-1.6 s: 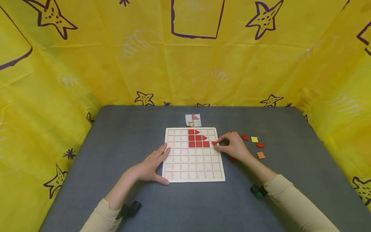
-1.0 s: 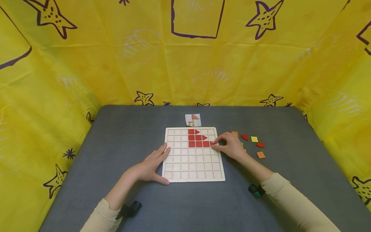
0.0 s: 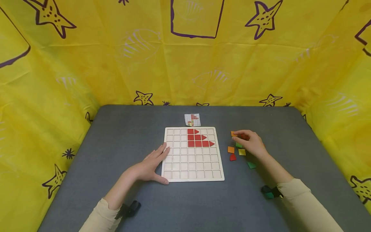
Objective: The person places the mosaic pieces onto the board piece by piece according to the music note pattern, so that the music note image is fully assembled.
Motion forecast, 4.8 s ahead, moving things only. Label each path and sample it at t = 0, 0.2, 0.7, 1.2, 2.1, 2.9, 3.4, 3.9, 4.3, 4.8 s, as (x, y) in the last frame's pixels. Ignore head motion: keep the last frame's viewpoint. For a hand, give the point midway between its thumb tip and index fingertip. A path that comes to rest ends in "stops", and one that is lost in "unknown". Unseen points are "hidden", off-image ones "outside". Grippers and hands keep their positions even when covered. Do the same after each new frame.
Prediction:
orange square tile: (233, 133) (233, 133) (233, 133) (234, 134) (220, 135) (194, 150) stops
right hand: (232, 137) (238, 137) (238, 135) (237, 135) (221, 138) (194, 153) (192, 152) (212, 146) (241, 143) (242, 146)

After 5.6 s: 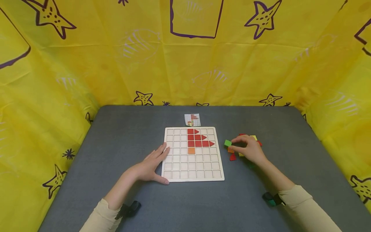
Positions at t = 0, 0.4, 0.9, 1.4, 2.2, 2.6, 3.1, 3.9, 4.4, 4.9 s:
green square tile: (228, 143) (212, 148) (195, 157) (192, 158) stops
orange square tile: (231, 151) (231, 151) (231, 151) (231, 151) (231, 151) (231, 151) (231, 150) (226, 148) (207, 155) (193, 165)
right hand: (229, 146) (213, 151) (196, 159) (193, 160) (204, 155) (227, 149) (234, 151) (228, 151) (208, 158) (194, 167)

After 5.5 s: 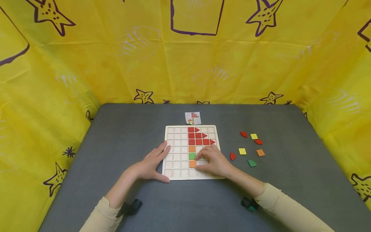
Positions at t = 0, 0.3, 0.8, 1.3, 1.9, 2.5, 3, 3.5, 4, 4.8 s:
red quarter-circle tile: (232, 156) (232, 156) (232, 155) (229, 156) (220, 155) (193, 172) stops
right hand: (194, 166) (203, 162) (231, 159) (230, 160) (220, 158) (193, 173) (192, 172) (192, 172) (203, 163) (243, 152)

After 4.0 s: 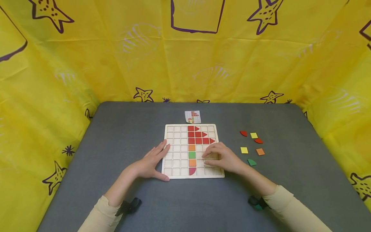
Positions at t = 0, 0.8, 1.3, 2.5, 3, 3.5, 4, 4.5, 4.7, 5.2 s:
yellow square tile: (244, 150) (244, 150) (242, 150) (189, 161) (184, 163) stops
right hand: (202, 162) (243, 151) (242, 152) (187, 164) (182, 165) (200, 154) (234, 143) (255, 137) stops

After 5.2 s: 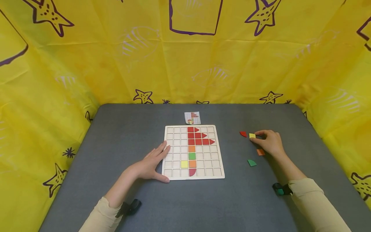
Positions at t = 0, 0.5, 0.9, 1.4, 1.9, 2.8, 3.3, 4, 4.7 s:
yellow square tile: (252, 135) (250, 136) (238, 136) (209, 149) (187, 169) (184, 172) stops
right hand: (253, 137) (252, 139) (240, 139) (209, 153) (187, 172) (185, 173) (208, 161) (252, 151) (260, 153)

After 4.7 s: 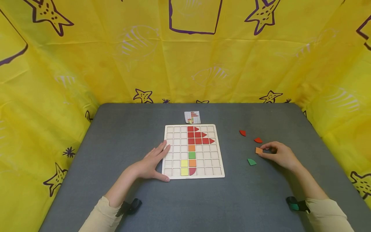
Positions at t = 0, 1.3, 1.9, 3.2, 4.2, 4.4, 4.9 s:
pale orange square tile: (259, 151) (190, 161) (178, 163) stops
green quarter-circle tile: (252, 162) (252, 162) (252, 162) hidden (248, 159) (239, 155) (237, 154)
right hand: (260, 152) (189, 165) (177, 166) (217, 160) (248, 161) (240, 156) (237, 157)

